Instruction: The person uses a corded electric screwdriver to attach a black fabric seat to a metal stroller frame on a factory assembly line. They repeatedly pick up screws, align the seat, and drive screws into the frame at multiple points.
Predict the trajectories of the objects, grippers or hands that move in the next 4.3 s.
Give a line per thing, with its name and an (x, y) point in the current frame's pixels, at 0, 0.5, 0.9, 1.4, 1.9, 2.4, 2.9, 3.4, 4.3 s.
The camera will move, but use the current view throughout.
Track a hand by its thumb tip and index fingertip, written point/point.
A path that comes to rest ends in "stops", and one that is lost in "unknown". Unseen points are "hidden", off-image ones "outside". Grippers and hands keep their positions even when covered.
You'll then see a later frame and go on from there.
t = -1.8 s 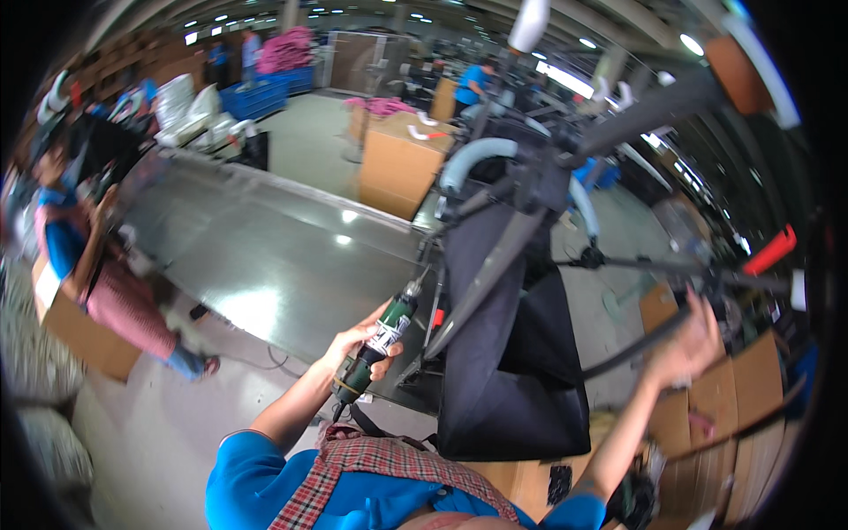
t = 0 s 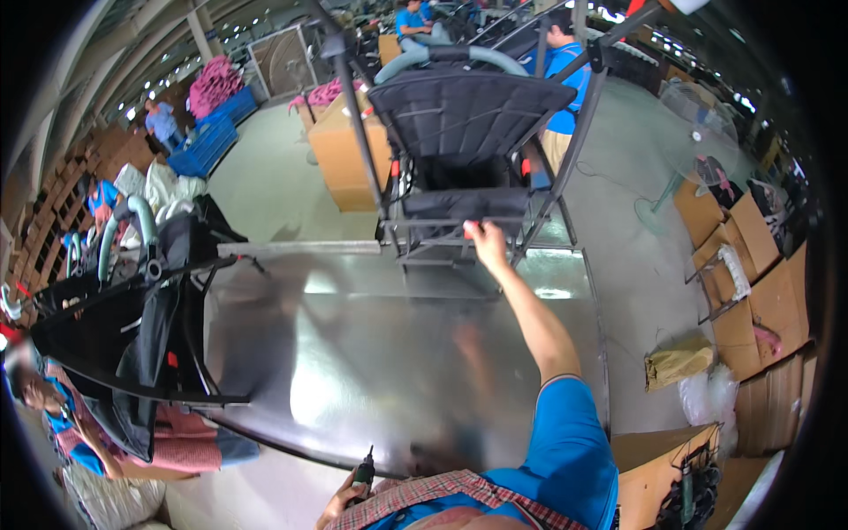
green corded electric screwdriver: (363, 477) (411, 480) (459, 507) (507, 526) outside outside outside outside outside
black stroller with fabric seat: (464, 159) (546, 380) (514, 412) stops
small black screw with clip: hidden hidden hidden hidden (598, 510) (588, 523) hidden hidden (451, 492)
left hand: (366, 486)/(367, 469) (408, 493)/(420, 470) (445, 524)/(463, 500) outside/(512, 504) outside/(566, 524) outside outside outside outside/(413, 499)
right hand: (461, 225)/(473, 231) (458, 453)/(488, 442) (611, 479)/(612, 476) (641, 456)/(645, 452) (606, 508)/(599, 508) outside/(580, 526) (617, 528)/outside (600, 516)/(606, 509) (459, 489)/(454, 480)

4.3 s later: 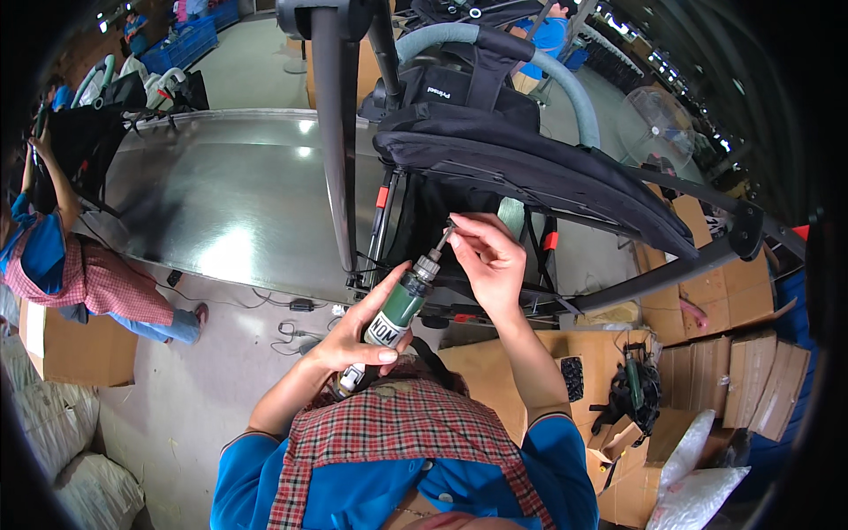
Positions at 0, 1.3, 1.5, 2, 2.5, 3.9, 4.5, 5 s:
green corded electric screwdriver: (395, 314) (368, 327) (371, 336) (386, 337) (394, 328) (380, 326) (375, 284) (385, 271)
black stroller with fabric seat: (497, 179) (489, 187) (474, 181) (483, 190) (468, 185) (478, 176) stops
small black screw with clip: (452, 225) (428, 233) (428, 249) (448, 256) (454, 245) (436, 234) (394, 179) hidden
left hand: (400, 358)/(405, 262) (359, 371)/(375, 271) (354, 383)/(381, 281) (357, 388)/(402, 282) (367, 370)/(408, 276) (371, 364)/(394, 274) (398, 301)/(366, 243) (415, 275)/(375, 232)
right hand: (453, 238)/(453, 216) (371, 269)/(361, 233) (333, 288)/(342, 258) (358, 289)/(352, 251) (485, 285)/(494, 275) (392, 189)/(403, 185) (393, 190)/(398, 190) (401, 182)/(401, 182)

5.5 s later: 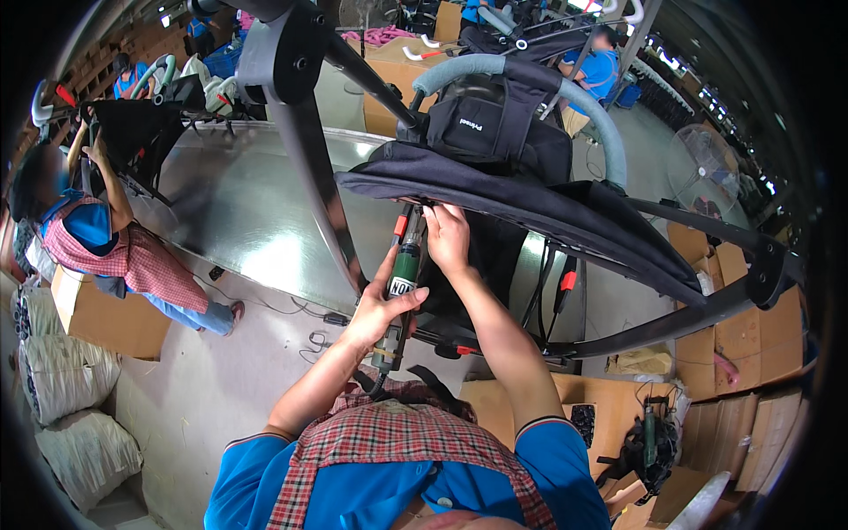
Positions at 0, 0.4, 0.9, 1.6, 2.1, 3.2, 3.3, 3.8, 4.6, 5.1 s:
green corded electric screwdriver: (403, 282) (407, 281) (410, 278) (397, 305) (427, 387) (485, 431) (483, 426) (439, 394) (443, 386) (450, 374)
small black screw with clip: hidden hidden hidden hidden hidden (573, 408) (574, 397) (522, 318) (534, 339) (523, 303)
left hand: (425, 294)/(396, 247) (434, 297)/(399, 245) (425, 295)/(402, 242) (412, 318)/(407, 263) (416, 406)/(456, 368) (492, 447)/(501, 408) (488, 446)/(505, 399) (438, 433)/(466, 342) (397, 394)/(481, 363) (411, 392)/(478, 335)
right hand: (426, 210)/(427, 207) (425, 211)/(427, 208) (429, 206)/(430, 208) (435, 218)/(440, 210) (570, 375)/(573, 368) (571, 412)/(575, 415) (570, 401)/(579, 400) (516, 325)/(528, 314) (531, 347)/(544, 333) (577, 257)/(579, 245)

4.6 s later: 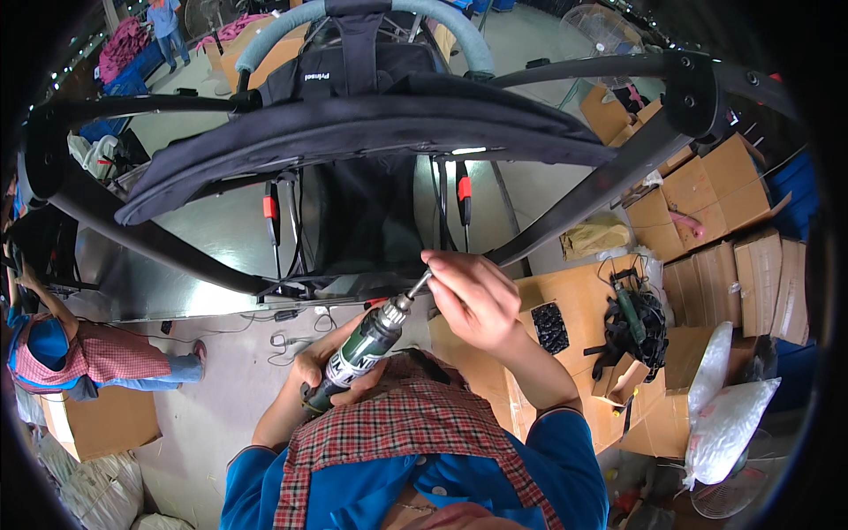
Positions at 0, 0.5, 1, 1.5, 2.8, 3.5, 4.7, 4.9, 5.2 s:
green corded electric screwdriver: (358, 354) (362, 338) (370, 320) (411, 272) (430, 250) (438, 250) (181, 345) (238, 272) (266, 238)
black stroller with fabric seat: (364, 159) (364, 159) (364, 159) (364, 159) (364, 159) (364, 159) (358, 153) (347, 144) (357, 134)
small black screw with clip: (432, 269) (410, 233) (415, 214) (451, 165) hidden hidden hidden hidden hidden
left hand: (311, 381)/(394, 313) (327, 373)/(379, 284) (354, 350)/(379, 261) (439, 289)/(410, 221) (462, 256)/(421, 203) (468, 256)/(425, 205) (169, 332)/(160, 303) (241, 216)/(246, 212) (283, 196)/(291, 213)
right hand: (432, 279)/(435, 261) (470, 161)/(467, 148) (459, 165)/(467, 134) (439, 167)/(455, 168) (441, 175)/(442, 142) (447, 169)/(444, 163) (462, 195)/(453, 192) (458, 184)/(450, 181) (460, 166)/(454, 175)

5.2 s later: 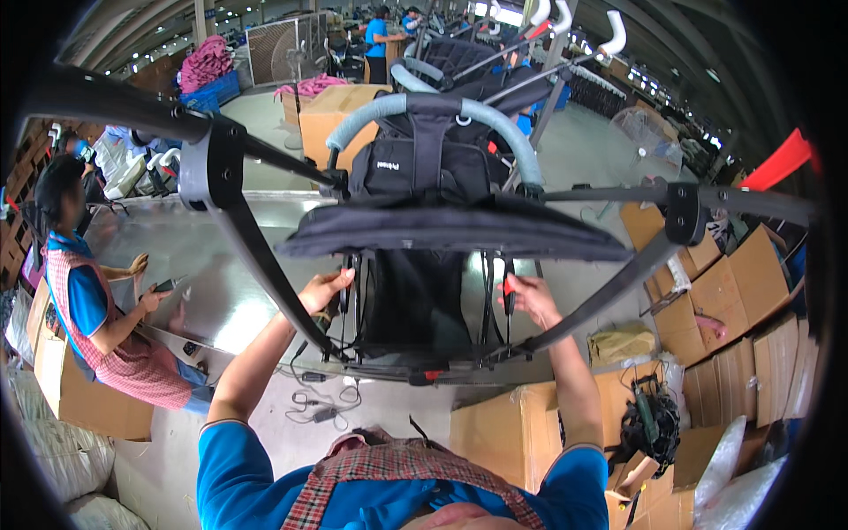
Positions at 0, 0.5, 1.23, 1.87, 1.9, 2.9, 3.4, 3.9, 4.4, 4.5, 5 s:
green corded electric screwdriver: (327, 303) (289, 347) (369, 479) (279, 435) (280, 445) (314, 374) (312, 386) (261, 371) (254, 372) (256, 372) (228, 356)
black stroller with fabric seat: (431, 232) (439, 297) (429, 284) (429, 284) (429, 284) (429, 284) (429, 284) (438, 293) (437, 292) (458, 270) (408, 241)
small black screw with clip: hidden hidden hidden (593, 369) (580, 371) (403, 283) (406, 300) (303, 275) (293, 278) (303, 275) (265, 247)
left hand: (352, 271)/(353, 287) (325, 314)/(331, 320) (401, 463)/(401, 450) (300, 452)/(265, 394) (292, 463)/(256, 388) (316, 414)/(335, 319) (280, 424)/(355, 339) (232, 412)/(283, 314) (225, 414)/(270, 318) (228, 413)/(277, 318) (204, 393)/(254, 299)
right hand: (511, 273)/(503, 281) (522, 308)/(514, 310) (563, 420)/(569, 417) (589, 377)/(594, 369) (576, 378)/(582, 369) (405, 291)/(405, 275) (408, 308)/(404, 293) (436, 278)/(460, 229) (423, 301)/(432, 267) (457, 307)/(475, 263) (477, 158)/(478, 144)

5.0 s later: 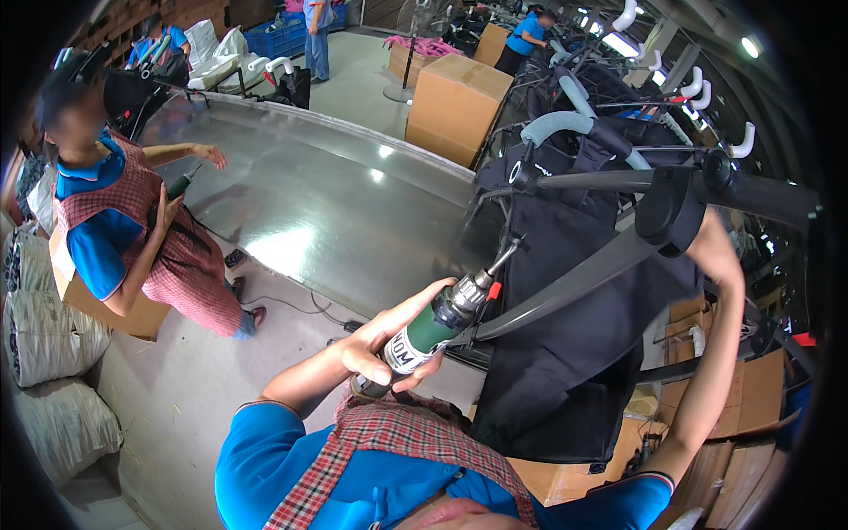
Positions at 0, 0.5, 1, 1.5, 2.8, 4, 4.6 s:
green corded electric screwdriver: (419, 339) (408, 339) (458, 335) (504, 330) (386, 363) (400, 372) (455, 358)
black stroller with fabric seat: (576, 265) (578, 276) (581, 280) (590, 274) (545, 272) (603, 160) (598, 157)
small black screw with clip: (517, 241) (491, 225) (562, 218) (620, 229) hidden hidden hidden
left hand: (389, 381)/(452, 278) (374, 376)/(436, 270) (439, 383)/(484, 262) (491, 392)/(530, 264) (395, 342)/(390, 316) (406, 374)/(398, 355) (469, 355)/(453, 349)
right hand: (667, 235)/(669, 223) (640, 210)/(646, 182) (604, 193)/(604, 167) (641, 220)/(641, 187) (695, 345)/(698, 333) (495, 265)/(500, 261) (651, 192)/(647, 199)

